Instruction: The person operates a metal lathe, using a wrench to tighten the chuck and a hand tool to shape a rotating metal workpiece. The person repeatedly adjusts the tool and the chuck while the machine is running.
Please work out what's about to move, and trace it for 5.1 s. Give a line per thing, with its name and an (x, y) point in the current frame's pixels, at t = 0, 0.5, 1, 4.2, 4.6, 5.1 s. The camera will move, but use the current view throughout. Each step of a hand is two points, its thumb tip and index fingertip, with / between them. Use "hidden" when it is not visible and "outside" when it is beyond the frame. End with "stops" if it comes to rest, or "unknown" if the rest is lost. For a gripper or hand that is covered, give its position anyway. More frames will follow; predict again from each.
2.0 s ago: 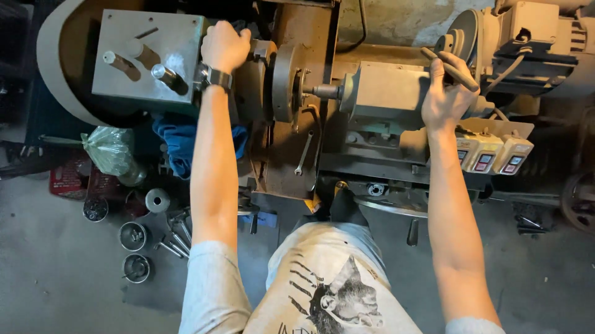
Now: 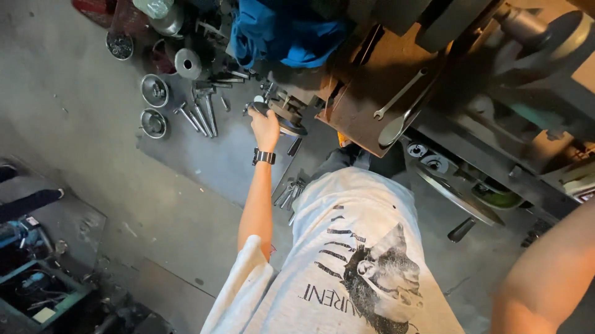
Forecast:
round metal lathe chuck: (423, 17) (423, 17) (423, 17) (423, 17) outside outside
small metal handwheel with black handle: (277, 121) (279, 116) (282, 121) (290, 122) (297, 124) (297, 124)
left hand: (268, 112)/(251, 107) (268, 108)/(251, 103) (277, 102)/(249, 102) (296, 99)/(269, 88) outside (362, 42)/(354, 13)

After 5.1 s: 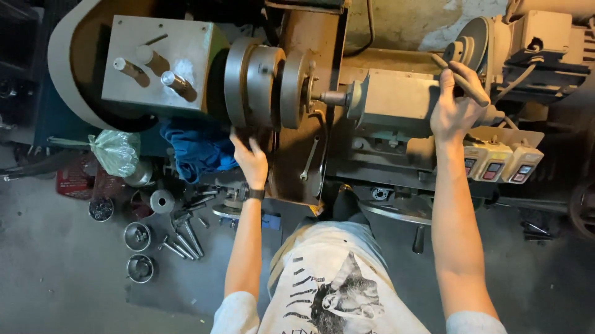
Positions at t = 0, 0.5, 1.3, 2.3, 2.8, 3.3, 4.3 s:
T-handle chuck key: (461, 80) (461, 77) (459, 78) (376, 36) (309, 34) (402, 32) (434, 43)
left hand: (251, 139)/(237, 126) (253, 38)/(242, 51) (233, 97)/(216, 84) (252, 36)/(236, 41) (252, 34)/(241, 40) (242, 60)/(229, 49) (245, 109)/(226, 99)
right hand: (449, 70)/(450, 64) (449, 67)/(450, 62) (448, 67)/(449, 62) (376, 18)/(371, 28) (302, 27)/(305, 32) (418, 22)/(420, 17) (435, 28)/(436, 44)

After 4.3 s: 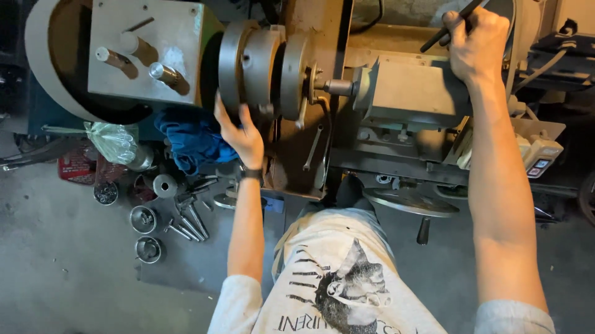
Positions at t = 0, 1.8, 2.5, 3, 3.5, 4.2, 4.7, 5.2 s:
round metal lathe chuck: (263, 71) (265, 75) (264, 78) (252, 97) (240, 98) (262, 73) stops
T-handle chuck key: (453, 25) (429, 15) (457, 25) hidden hidden (464, 18) stops
left hand: (242, 105)/(221, 94) (241, 40)/(230, 38) (239, 56)/(223, 37) (230, 93)/(218, 87) (232, 97)/(206, 83) (239, 81)/(217, 66) (236, 55)/(222, 39) (241, 97)/(217, 83)
right hand: (455, 8)/(455, 27) (420, 8)/(422, 3) (452, 23)/(442, 26) unknown

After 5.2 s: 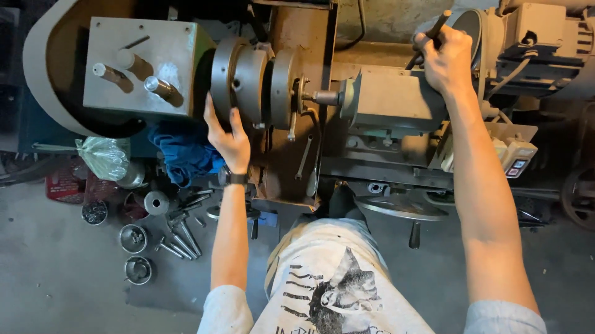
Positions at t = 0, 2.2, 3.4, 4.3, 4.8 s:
T-handle chuck key: (430, 38) hidden (311, 29) (416, 33) (431, 33)
left hand: (233, 110)/(210, 97) (234, 112)/(211, 99) (239, 37)/(227, 50) (236, 115)/(215, 105) (226, 80)/(211, 66)

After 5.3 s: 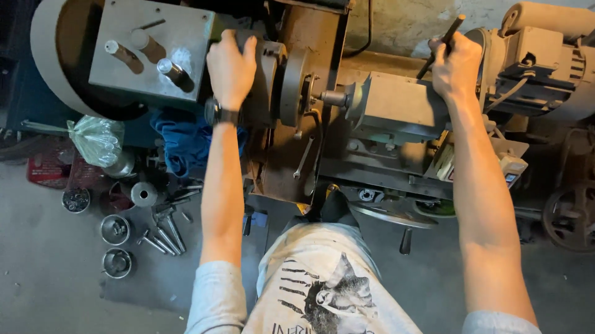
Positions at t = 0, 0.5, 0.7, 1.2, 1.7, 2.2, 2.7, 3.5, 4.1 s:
T-handle chuck key: (443, 45) (440, 46) (440, 46) (442, 44) (442, 44) (427, 123) hidden hidden hidden
small silver wrench: (304, 157) (304, 157) (304, 157) (304, 157) (304, 157) (304, 157) (304, 157) (301, 155) (322, 130)
small metal handwheel with black handle: (246, 210) (246, 210) (246, 210) (246, 210) (226, 207) (236, 207) stops
left hand: (252, 39)/(245, 40) (247, 135)/(235, 126) (265, 32)/(248, 13) (245, 145)/(238, 131) (201, 211)/(204, 217) (232, 165)/(222, 155) (256, 29)/(252, 32) (259, 30)/(242, 36) (260, 31)/(248, 32)
right hand: (443, 41)/(435, 43) (442, 44)/(434, 46) (440, 43)/(433, 46) (444, 41)/(435, 42) (443, 40)/(434, 43) (411, 111)/(407, 103) (301, 173)/(297, 167) (303, 155)/(303, 154) (315, 146)/(324, 130)

